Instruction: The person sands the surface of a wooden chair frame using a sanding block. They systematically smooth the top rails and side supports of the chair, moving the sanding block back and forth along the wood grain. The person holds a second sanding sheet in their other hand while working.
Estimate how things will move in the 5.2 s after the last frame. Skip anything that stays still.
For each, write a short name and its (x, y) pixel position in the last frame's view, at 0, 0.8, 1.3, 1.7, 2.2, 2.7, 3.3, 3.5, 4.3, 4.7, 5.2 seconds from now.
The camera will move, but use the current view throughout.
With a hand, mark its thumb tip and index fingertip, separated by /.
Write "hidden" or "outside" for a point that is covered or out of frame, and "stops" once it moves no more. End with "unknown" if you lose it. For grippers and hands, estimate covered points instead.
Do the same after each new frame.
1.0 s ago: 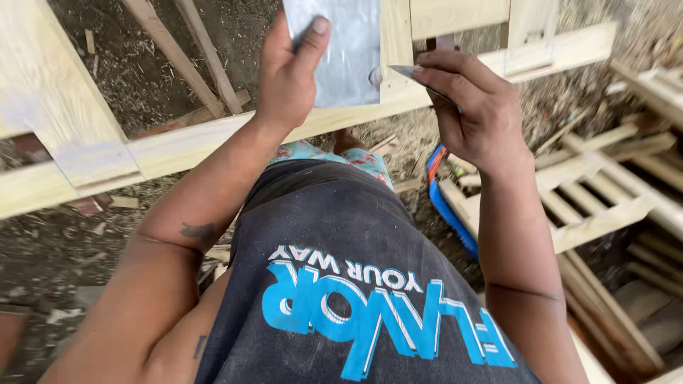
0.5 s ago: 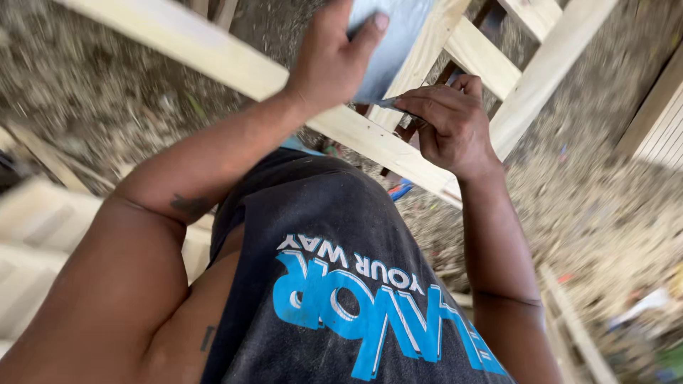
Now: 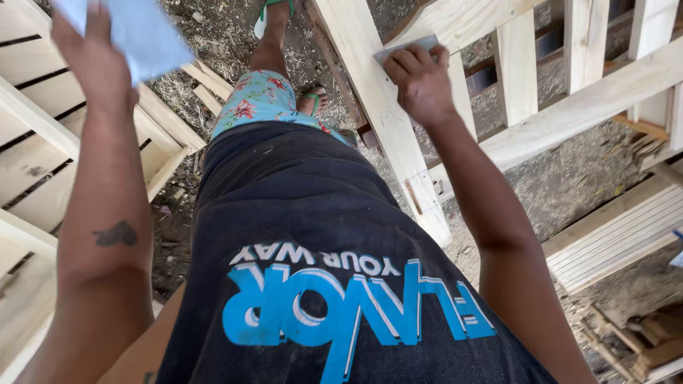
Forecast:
large light gray rectangular sheet: (130, 30) (176, 146) (192, 183) (193, 185) (149, 149) (343, 6) outside outside (111, 67) (139, 45) (176, 210)
small dark gray rectangular sheet: (407, 55) (401, 71) (408, 71) (417, 96) (408, 91) (430, 107) (375, 67) (422, 97) (438, 88) (468, 56) (457, 59)
left hand: (98, 36)/(93, 22) (162, 139)/(163, 131) (182, 172)/(184, 170) (184, 175)/(183, 172) (133, 141)/(135, 133) (305, 3)/outside outside outside (103, 43)/(102, 35) (125, 41)/(116, 23) (176, 205)/(169, 197)
right hand: (403, 75)/(387, 63) (402, 91)/(383, 70) (411, 91)/(389, 80) (415, 112)/(398, 102) (407, 108)/(391, 103) (409, 127)/(449, 108) (372, 107)/(356, 69) (419, 108)/(412, 78) (423, 102)/(429, 75) (456, 62)/(440, 63) (447, 79)/(437, 73)

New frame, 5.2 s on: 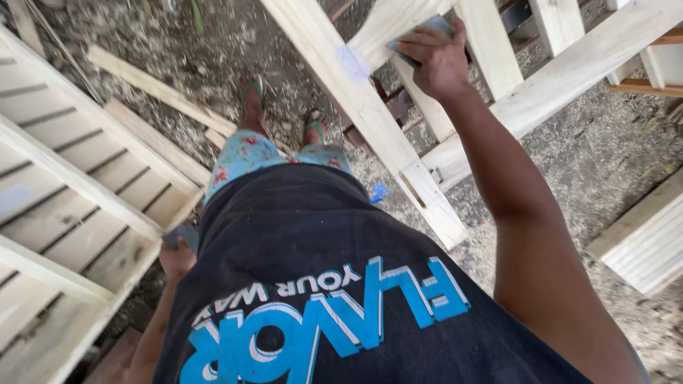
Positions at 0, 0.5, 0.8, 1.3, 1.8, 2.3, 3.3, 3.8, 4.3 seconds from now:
large light gray rectangular sheet: (181, 236) (136, 183) (42, 107) outside hidden hidden hidden hidden hidden
small dark gray rectangular sheet: (420, 39) (410, 51) (354, 70) outside hidden hidden hidden hidden hidden
left hand: (181, 230)/(174, 224) (123, 177)/(121, 171) (24, 105)/(29, 98) outside unknown
right hand: (415, 61)/(404, 58) (410, 67)/(400, 61) (357, 79)/(339, 62) outside unknown

